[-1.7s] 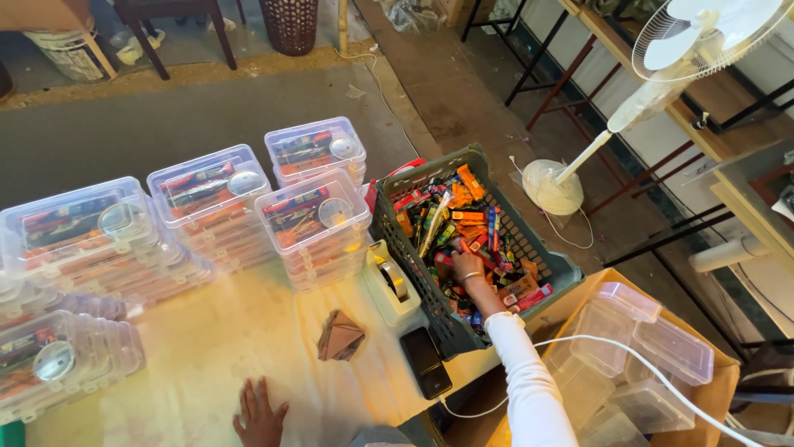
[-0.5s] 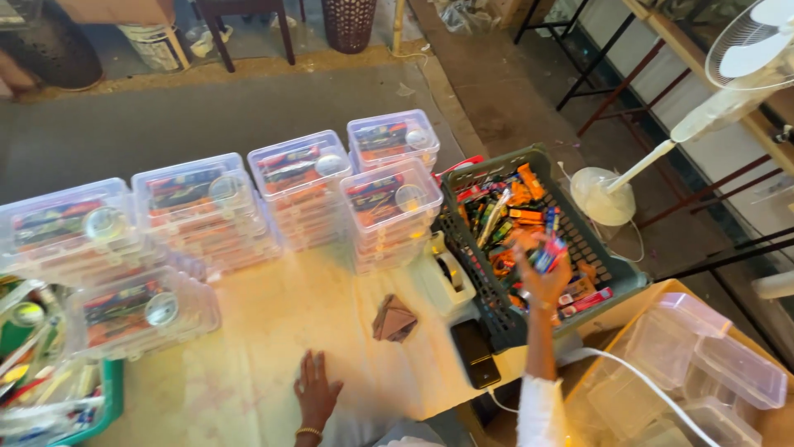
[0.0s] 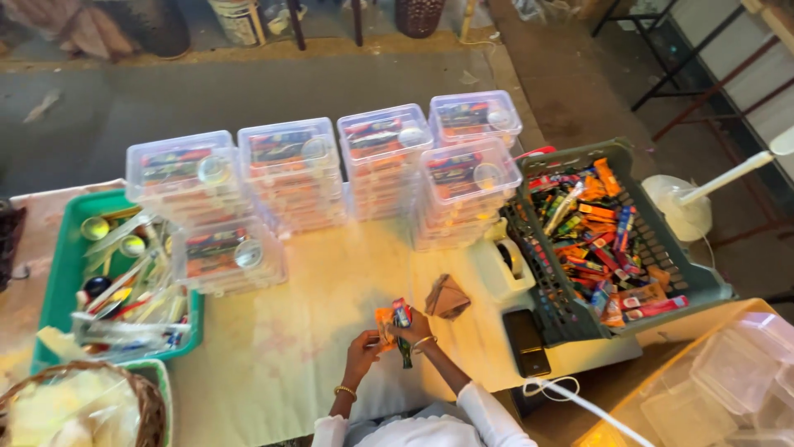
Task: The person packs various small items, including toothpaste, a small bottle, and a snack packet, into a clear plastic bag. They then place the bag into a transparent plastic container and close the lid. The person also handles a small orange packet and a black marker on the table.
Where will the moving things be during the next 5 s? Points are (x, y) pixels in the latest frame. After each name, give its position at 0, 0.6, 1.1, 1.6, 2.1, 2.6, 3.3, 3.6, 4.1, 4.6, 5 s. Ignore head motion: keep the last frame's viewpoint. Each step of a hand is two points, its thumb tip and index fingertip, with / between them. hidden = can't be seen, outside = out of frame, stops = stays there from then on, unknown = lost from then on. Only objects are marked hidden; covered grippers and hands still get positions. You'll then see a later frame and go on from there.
small orange packet: (385, 328) (367, 336) (383, 321) hidden hidden hidden (383, 338) (387, 338) (385, 338) (383, 338) (376, 338)
dark green toothpaste tube: (404, 350) (337, 325) stops
small red toothpaste box: (401, 313) (404, 296) stops
brown wiping cloth: (447, 298) (447, 298) (440, 302) (370, 299) (362, 311) (365, 313) (378, 311) (394, 304) (363, 332) (378, 310) (373, 315)
left hand: (384, 339)/(383, 331) (361, 347)/(360, 344) (384, 333)/(376, 317) (357, 314)/(361, 310) (359, 315)/(368, 306) (358, 310)/(375, 301) (369, 317)/(380, 316) (381, 324)/(388, 320) (340, 319)/(365, 314) (341, 314)/(383, 309) (341, 313)/(377, 308)
right hand: (387, 327)/(396, 316) (404, 296)/(423, 288) (442, 308)/(450, 299) (380, 308)/(377, 309) (373, 313)/(370, 301) (366, 313)/(365, 303) (386, 302)/(379, 300) (408, 293)/(398, 293) (365, 324)/(362, 306) (381, 304)/(377, 287) (380, 311)/(371, 298)

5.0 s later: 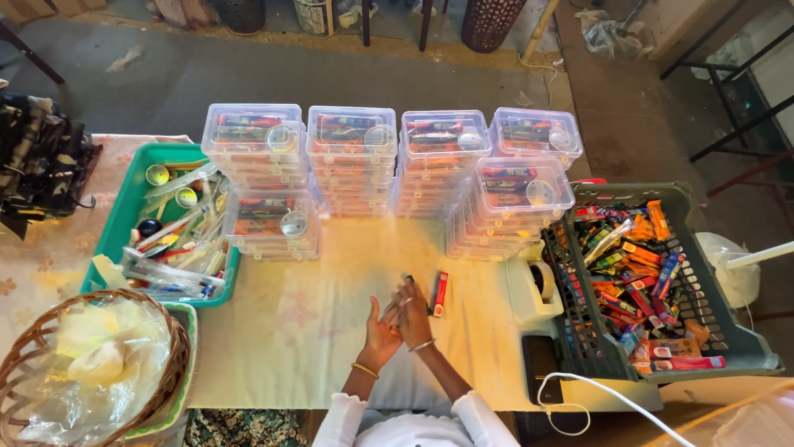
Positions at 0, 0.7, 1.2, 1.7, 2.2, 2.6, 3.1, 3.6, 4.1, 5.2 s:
small orange packet: (395, 328) (400, 329) (392, 321) (385, 314) (378, 306) (385, 311) (394, 316) hidden hidden (391, 328)
brown wiping cloth: (398, 304) (408, 296) (382, 311) (388, 310) (416, 300) (378, 308) (397, 299) (389, 305) (388, 310) (403, 309)
left hand: (367, 297)/(400, 299) (371, 294)/(407, 300) (354, 299)/(387, 297) (357, 292)/(398, 297) (370, 300)/(376, 296) (387, 301)/(396, 295) (376, 296)/(409, 297) (371, 298)/(402, 295) (358, 296)/(392, 294) (369, 297)/(406, 310)
right hand: (404, 303)/(397, 289) (406, 292)/(405, 283) (382, 313)/(379, 295) (388, 307)/(388, 291) (432, 290)/(422, 276) (381, 318)/(379, 300) (398, 300)/(397, 286) (390, 305)/(387, 292) (380, 317)/(382, 299) (401, 303)/(397, 304)

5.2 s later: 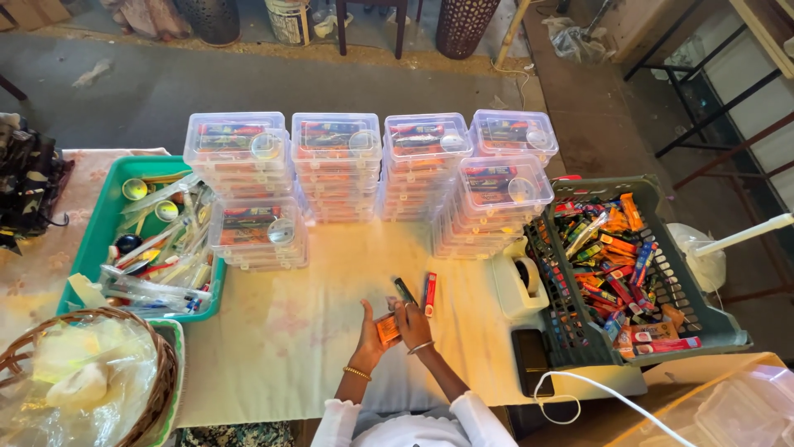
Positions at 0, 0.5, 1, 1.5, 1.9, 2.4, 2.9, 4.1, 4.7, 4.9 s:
small orange packet: (387, 329) (383, 330) (387, 336) (384, 330) (365, 322) (382, 327) (401, 333) (400, 327) hidden hidden
brown wiping cloth: (398, 309) (387, 310) (401, 314) (405, 307) (420, 301) (382, 307) (406, 307) (404, 297) (388, 299) (404, 293)
left hand: (363, 299)/(401, 311) (372, 302)/(393, 311) (389, 311)/(394, 309) (383, 310)/(384, 304) (365, 315)/(360, 311) (353, 302)/(381, 298) (370, 304)/(410, 312) (391, 305)/(406, 305) (388, 311)/(393, 305) (396, 309)/(409, 309)
right hand: (396, 303)/(392, 304) (390, 309)/(393, 303) (419, 302)/(423, 294) (420, 307)/(417, 309) (430, 299)/(435, 302) (383, 329)/(384, 317) (402, 301)/(400, 296) (409, 293)/(409, 286) (386, 306)/(395, 285) (405, 293)/(406, 281)

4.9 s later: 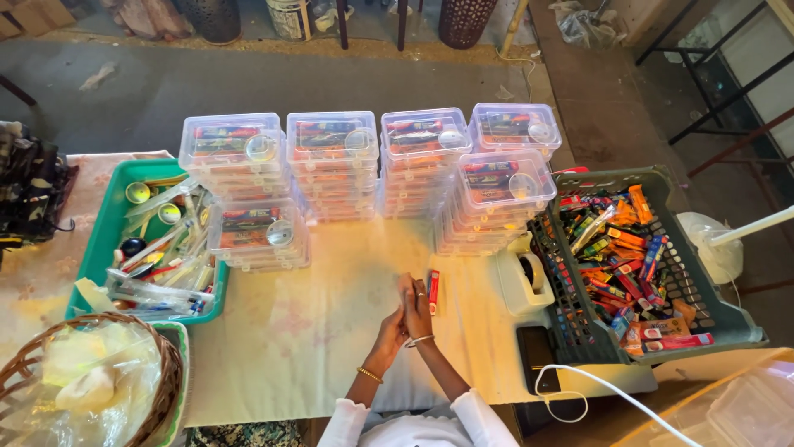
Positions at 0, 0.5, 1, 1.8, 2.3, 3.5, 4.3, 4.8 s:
brown wiping cloth: (407, 291) (392, 295) (379, 305) (383, 309) (383, 304) (382, 299) (375, 312) (381, 300)
left hand: (400, 306)/(413, 305) (379, 299)/(395, 294) (358, 301)/(391, 293) (373, 299)/(398, 295) (364, 298)/(395, 300) (381, 304)/(374, 288) (360, 296)/(385, 298) (366, 298)/(386, 298)
right hand: (407, 291)/(409, 278) (389, 308)/(392, 286) (385, 311)/(388, 291) (383, 318)/(382, 298) (387, 311)/(386, 295) (385, 308)/(393, 287) (376, 320)/(370, 303) (383, 305)/(378, 289)

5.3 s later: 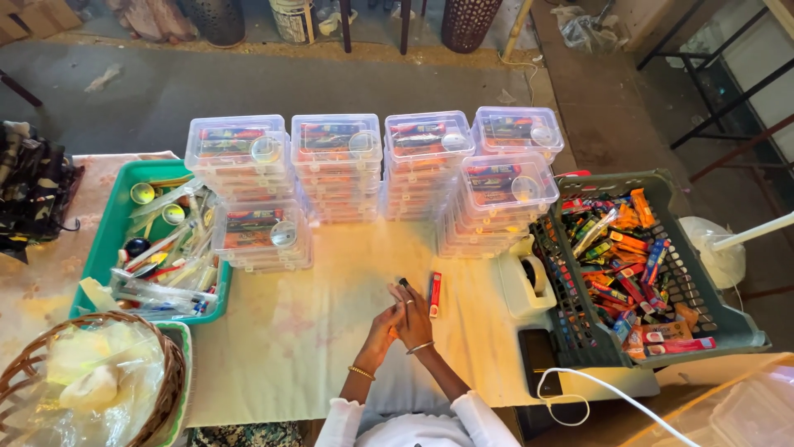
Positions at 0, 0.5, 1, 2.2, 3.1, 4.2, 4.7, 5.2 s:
small orange packet: hidden (378, 297) (403, 327) hidden (352, 317) stops
dark green toothpaste tube: (404, 284) (404, 284) (404, 284) (404, 284) hidden (414, 301) (415, 309) (419, 317)
brown wiping cloth: (401, 302) (388, 305) (416, 304) (389, 309) (410, 297) (411, 305) (418, 307) (423, 305)
left hand: (395, 310)/(403, 307) (384, 305)/(374, 288) (404, 312)/(407, 296) (377, 295)/(398, 293) (367, 310)/(341, 298) (401, 322)/(396, 320) (400, 311)/(409, 326) (418, 326)/(411, 321)
right hand: (399, 302)/(398, 286) (391, 310)/(396, 291) (419, 301)/(413, 298) (384, 317)/(387, 293) (417, 287)/(428, 282) (408, 295)/(408, 297) (426, 288)/(420, 287) (416, 293)/(414, 297)

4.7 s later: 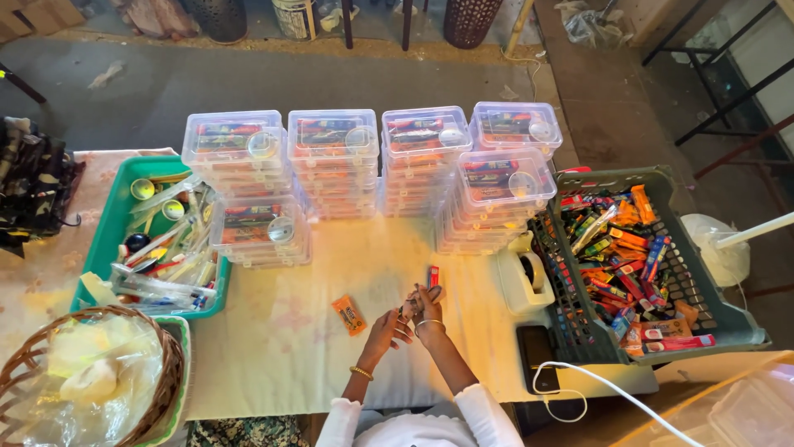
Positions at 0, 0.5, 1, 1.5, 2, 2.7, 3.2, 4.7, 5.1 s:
dark green toothpaste tube: (411, 307) (413, 314) (413, 312) (400, 317) (406, 323) (403, 323) (392, 307) (395, 316) (390, 312)
brown wiping cloth: (416, 305) (420, 304) (431, 307) (422, 310) (411, 331) (416, 330) (409, 312) stops
left hand: (397, 310)/(406, 324) (415, 325)/(408, 319) (397, 312)/(405, 327) (389, 307)/(392, 329) (408, 315)/(405, 329) (393, 310)/(395, 318) (386, 299)/(385, 315) (392, 307)/(391, 312) (382, 303)/(381, 311)
right hand: (424, 286)/(418, 286) (414, 291)/(412, 295) (446, 282)/(438, 289) (423, 299)/(423, 301) (410, 309)/(414, 336) (403, 345)/(408, 341) (401, 321)/(410, 311) (395, 327)/(402, 317) (389, 326)/(401, 324)

